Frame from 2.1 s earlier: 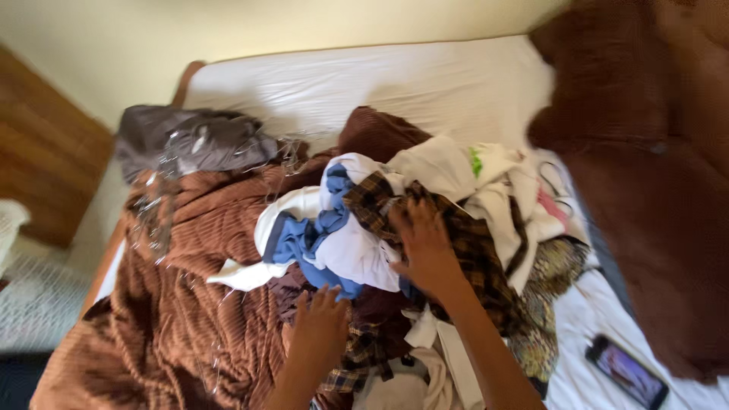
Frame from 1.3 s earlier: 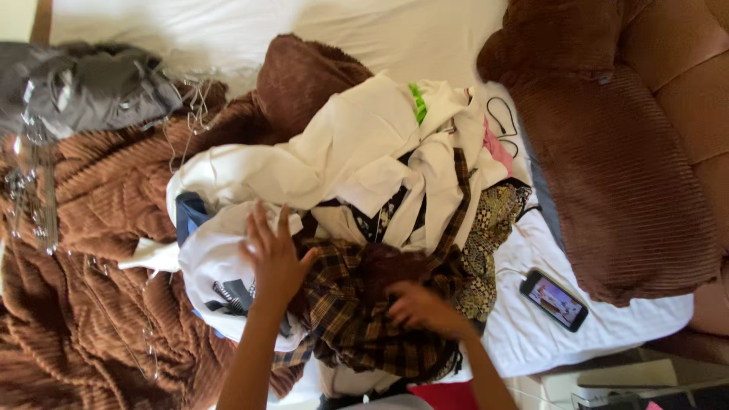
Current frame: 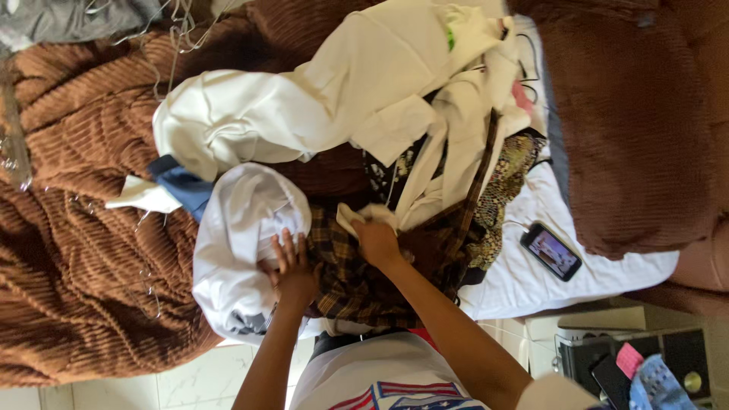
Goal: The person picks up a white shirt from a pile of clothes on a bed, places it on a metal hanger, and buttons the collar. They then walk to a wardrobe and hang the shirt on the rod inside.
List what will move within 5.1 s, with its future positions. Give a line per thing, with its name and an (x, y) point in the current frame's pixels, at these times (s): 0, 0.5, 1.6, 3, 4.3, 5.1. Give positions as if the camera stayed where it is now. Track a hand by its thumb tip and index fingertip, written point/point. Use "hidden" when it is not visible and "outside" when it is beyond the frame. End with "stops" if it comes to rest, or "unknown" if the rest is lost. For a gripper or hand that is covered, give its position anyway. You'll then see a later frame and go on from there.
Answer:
cream collared button shirt: (393, 211) (426, 249) outside (216, 319) (166, 301) (210, 381)
white T-shirt with dark print: (248, 251) (240, 248) (240, 248) (283, 246) (373, 221) (373, 221)
left hand: (322, 264)/(301, 232) (338, 264)/(327, 242) unknown
right hand: (364, 241)/(356, 224) (462, 281)/(438, 240) outside/(211, 313) (273, 226)/(282, 173) (212, 394)/(175, 323) outside/(279, 397)

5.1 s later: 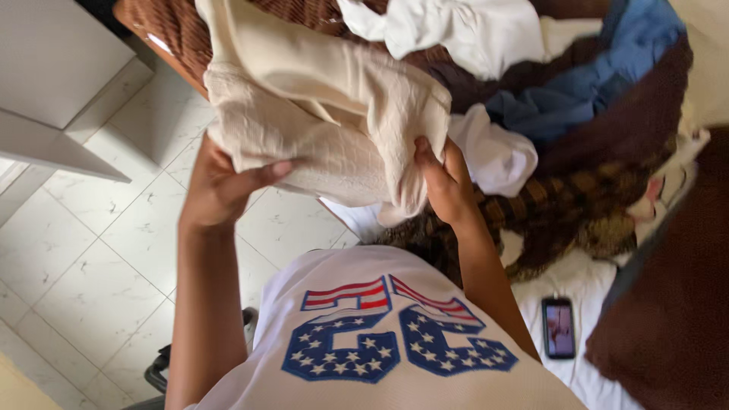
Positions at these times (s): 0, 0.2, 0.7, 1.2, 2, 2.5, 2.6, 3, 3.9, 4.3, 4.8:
cream collared button shirt: (325, 120) (342, 150) (312, 233) (317, 234) (396, 108) (402, 114) stops
left hand: (284, 170)/(280, 124) (261, 222)/(261, 205) (194, 296)/(201, 275) (144, 215)/(132, 235) (313, 67)/(299, 47) outside outside outside (277, 33)/(277, 34) (294, 23)/(302, 33) (274, 55)/(284, 51)
right hand: (419, 143)/(403, 138) (436, 191)/(437, 166) (417, 252)/(414, 234) (486, 214)/(489, 200) (460, 69)/(479, 49) (345, 4)/outside outside outside outside outside (341, 41)/(357, 48)

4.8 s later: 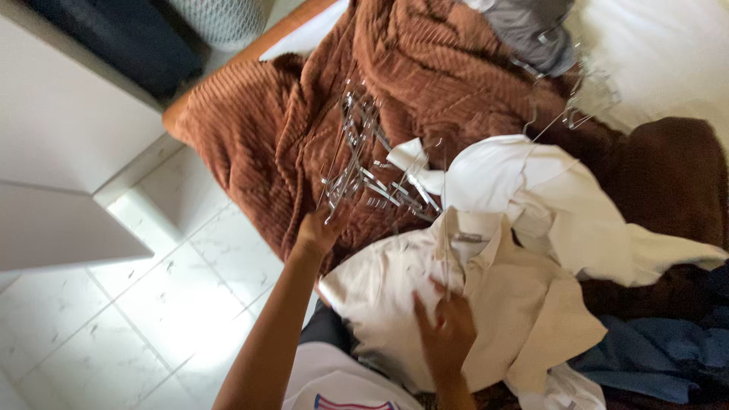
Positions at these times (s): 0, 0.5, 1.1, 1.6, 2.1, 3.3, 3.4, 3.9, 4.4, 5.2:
metal wire hanger: (431, 228) (426, 211) (448, 249) (425, 222) (416, 234) (670, 306) (670, 309) (663, 306) (663, 306) (684, 288)
left hand: (324, 206)/(335, 200) (298, 192)/(320, 187) (339, 207)/(341, 193) (307, 212)/(323, 216) (337, 207)/(346, 210) (365, 272)/(368, 268) (378, 282)/(380, 277) (401, 308)/(402, 304) (454, 244)/(437, 218) (476, 252)/(455, 238)
right hand: (415, 292)/(433, 309) (426, 287)/(450, 309) (445, 344)/(475, 367) (424, 307)/(452, 336) (413, 310)/(439, 328) outside/(642, 393) (623, 398)/(608, 392) (475, 299)/(499, 274) (498, 344)/(502, 333) (703, 313)/(705, 306)

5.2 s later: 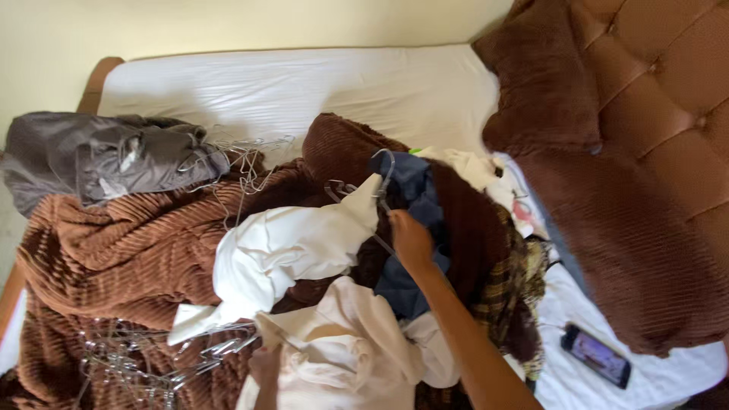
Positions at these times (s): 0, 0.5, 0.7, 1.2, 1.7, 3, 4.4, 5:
cream collared button shirt: (336, 353) (334, 370) (333, 375) outside outside outside outside outside
metal wire hanger: (376, 211) (504, 332) (446, 336) outside outside outside outside outside
left hand: (284, 329)/(266, 337) (263, 349)/(259, 359) (261, 379)/(263, 391) outside outside unknown
right hand: (391, 214)/(391, 208) (545, 362)/(542, 358) (490, 342)/(489, 335) outside outside outside outside outside

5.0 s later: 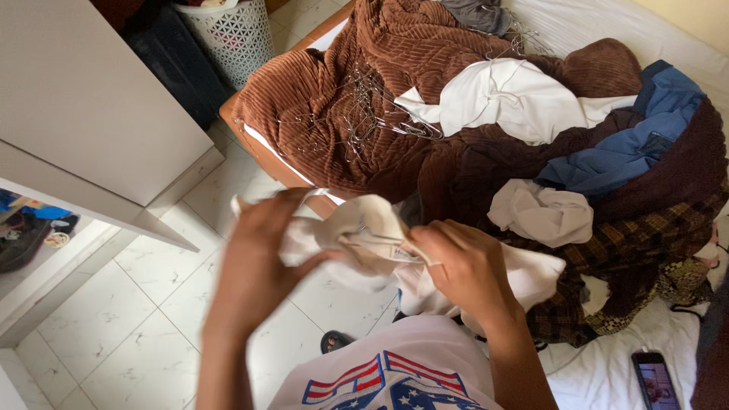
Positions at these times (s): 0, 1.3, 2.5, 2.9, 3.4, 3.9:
cream collared button shirt: (382, 256) (350, 278) (406, 266) (423, 235) (419, 238) (442, 173)
metal wire hanger: (364, 239) (325, 265) (398, 248) (425, 218) (429, 226) (449, 114)
left hand: (337, 253)/(315, 195) (319, 230)/(315, 247) (419, 262)/(399, 247) (405, 230)/(402, 225) (385, 211)/(373, 221) (364, 226)/(356, 228)
right hand: (421, 241)/(420, 235) (413, 241)/(407, 242) (419, 273)/(420, 264) (437, 230)/(444, 227) (436, 232)/(451, 233) (459, 111)/(473, 77)

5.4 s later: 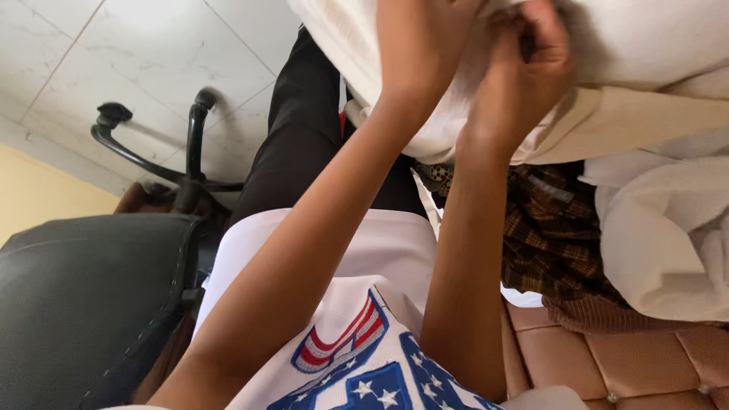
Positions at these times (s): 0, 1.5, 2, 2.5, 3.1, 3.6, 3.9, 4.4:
cream collared button shirt: (513, 68) hidden (509, 104) (511, 83) (511, 9) outside outside outside

